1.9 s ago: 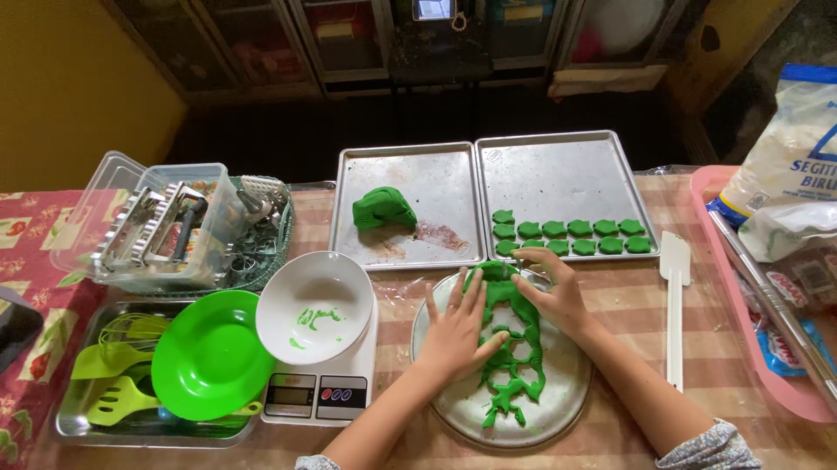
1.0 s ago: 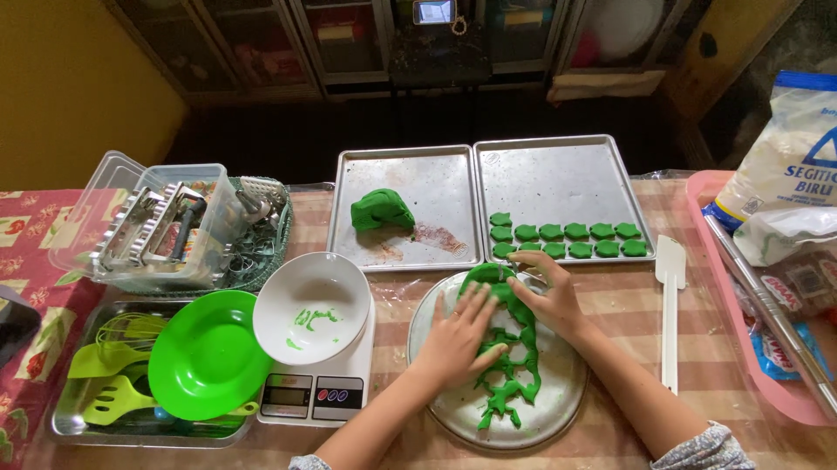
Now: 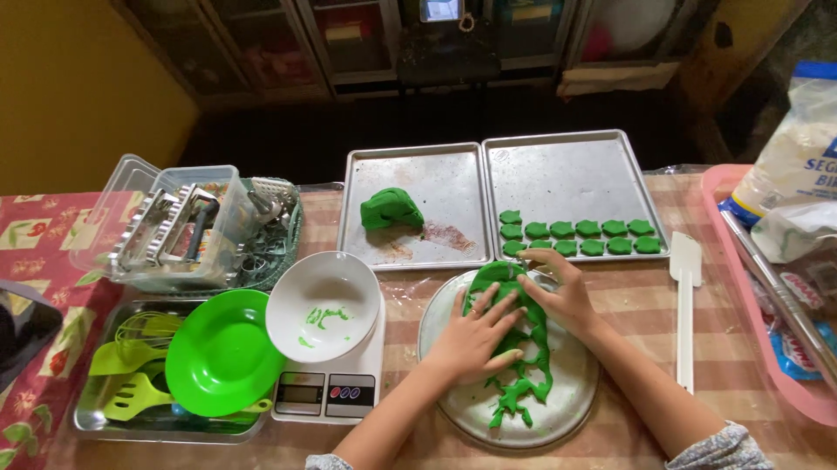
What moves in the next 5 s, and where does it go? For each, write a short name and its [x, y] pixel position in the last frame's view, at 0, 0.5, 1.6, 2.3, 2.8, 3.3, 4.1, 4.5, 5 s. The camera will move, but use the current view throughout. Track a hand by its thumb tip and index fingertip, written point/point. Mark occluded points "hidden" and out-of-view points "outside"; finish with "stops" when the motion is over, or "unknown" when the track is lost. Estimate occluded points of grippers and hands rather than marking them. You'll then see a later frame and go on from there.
small metal cookie cutter: [524, 265] [523, 262] [504, 289] [505, 283] [507, 274] [508, 271] stops
left hand: [523, 355]/[524, 309] [515, 338]/[514, 298] [505, 330]/[506, 307] [499, 325]/[500, 284] [508, 329]/[493, 286] [514, 333]/[497, 286] [524, 352]/[522, 310] stops
right hand: [522, 277]/[520, 255] [523, 276]/[521, 253] [511, 297]/[505, 287] [515, 290]/[507, 286] [518, 284]/[508, 278] stops

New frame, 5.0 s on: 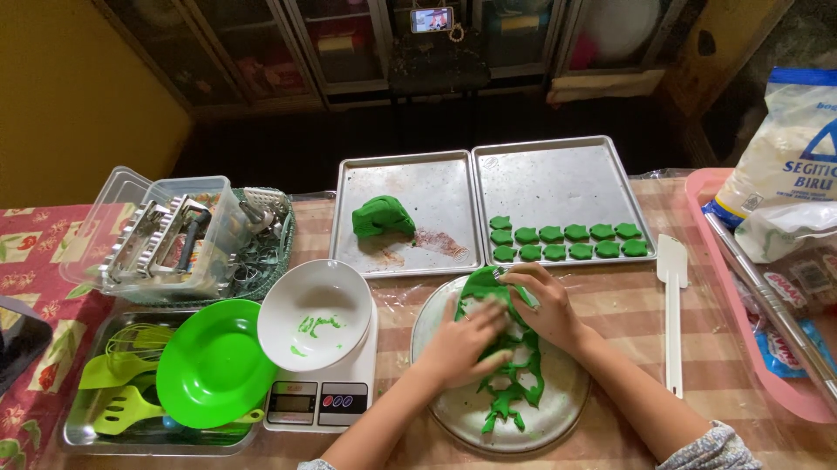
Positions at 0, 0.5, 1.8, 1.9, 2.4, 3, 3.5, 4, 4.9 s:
small metal cookie cutter: [500, 274] [497, 279] [499, 293] stops
left hand: [515, 356]/[512, 318] [503, 337]/[490, 296] [497, 332]/[483, 296] stops

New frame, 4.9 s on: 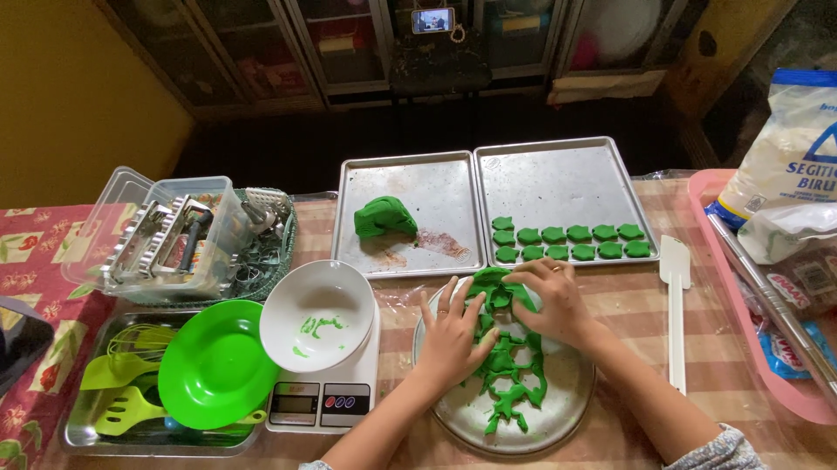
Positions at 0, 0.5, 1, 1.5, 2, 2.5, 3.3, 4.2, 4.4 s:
left hand: [498, 331]/[484, 296] [498, 332]/[483, 297] [498, 333]/[485, 297] [501, 337]/[493, 304] [502, 338]/[494, 303] [505, 340]/[493, 304] [505, 343]/[492, 298] [505, 345]/[500, 306] [502, 340]/[490, 294]

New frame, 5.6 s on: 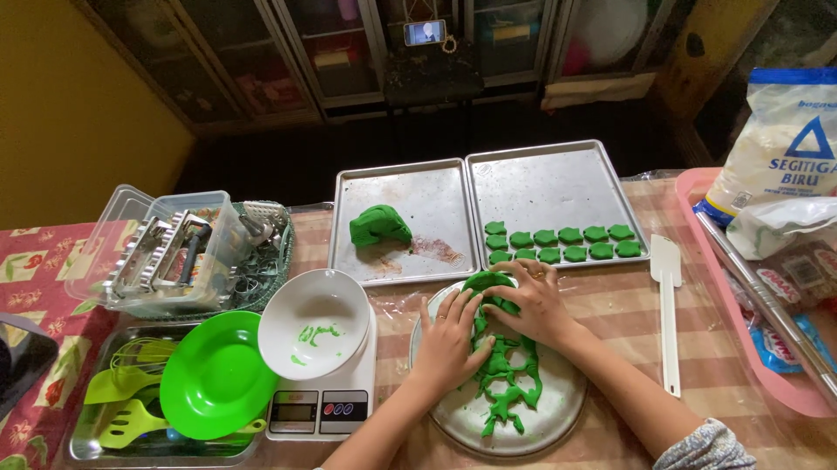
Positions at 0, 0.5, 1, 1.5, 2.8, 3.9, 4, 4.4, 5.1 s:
left hand: [493, 338]/[480, 297] [493, 338]/[481, 297] [493, 338]/[479, 297] [493, 339]/[479, 298] [493, 338]/[477, 300] [493, 337]/[478, 300] [493, 337]/[479, 300] [492, 338]/[480, 302] [479, 325]/[478, 297]
right hand: [486, 306]/[488, 296] [489, 307]/[486, 297] [488, 306]/[485, 296] [490, 311]/[492, 295] [490, 307]/[484, 295] [493, 311]/[492, 293] [494, 310]/[493, 294] [499, 302]/[494, 296] [484, 318]/[483, 317]

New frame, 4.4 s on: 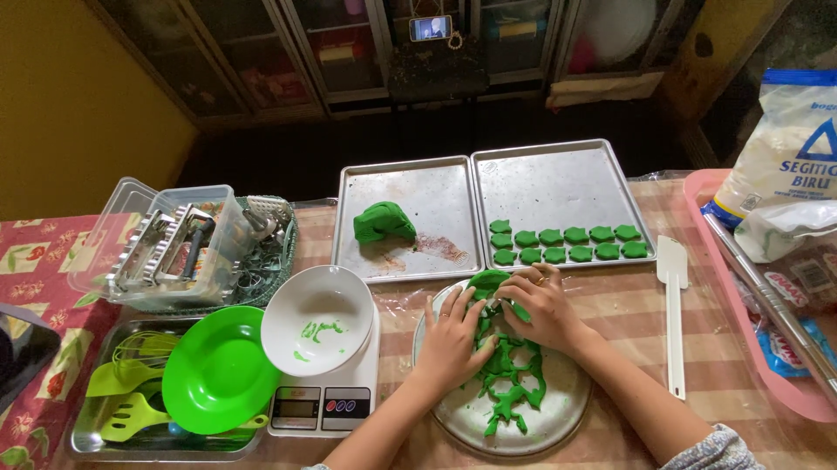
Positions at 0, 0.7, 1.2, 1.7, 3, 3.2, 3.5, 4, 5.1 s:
left hand: [495, 339]/[483, 302] [482, 326]/[482, 298] [482, 324]/[477, 297] [481, 329]/[482, 303] [480, 326]/[482, 299] [483, 326]/[482, 300] [485, 326]/[482, 297] [490, 336]/[483, 298] [459, 305]/[459, 286]
right hand: [503, 303]/[498, 297] [488, 319]/[487, 318] [482, 329]/[484, 312] [481, 331]/[482, 318] [480, 328]/[480, 316] [481, 329]/[481, 314] [483, 327]/[483, 308] [489, 319]/[487, 301] [477, 339]/[480, 323]

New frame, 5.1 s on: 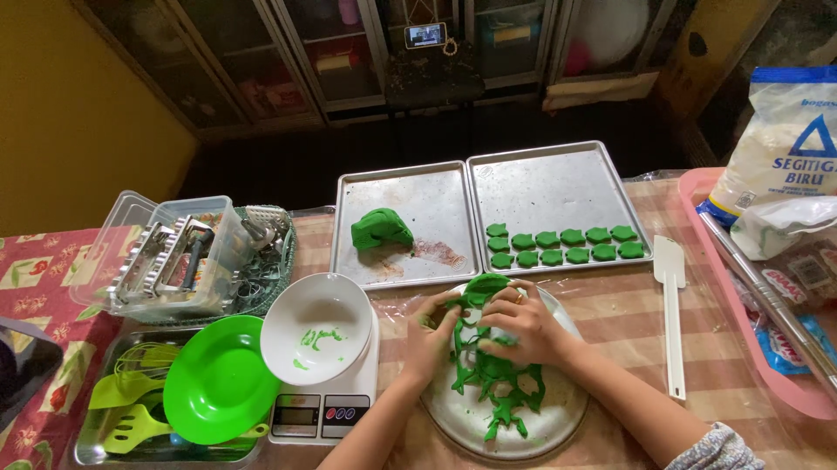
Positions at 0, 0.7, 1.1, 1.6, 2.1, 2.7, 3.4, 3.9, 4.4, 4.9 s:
left hand: [457, 308]/[456, 290] [471, 318]/[470, 294] [470, 318]/[469, 296] [469, 318]/[470, 296] [470, 317]/[470, 295] [469, 317]/[470, 295] [469, 318]/[470, 296] [470, 318]/[470, 296] [470, 317]/[470, 296] [477, 319]/[467, 309]
right hand: [475, 342]/[478, 326] [485, 322]/[478, 315] [486, 322]/[482, 318] [485, 322]/[481, 317] [487, 320]/[483, 319] stops

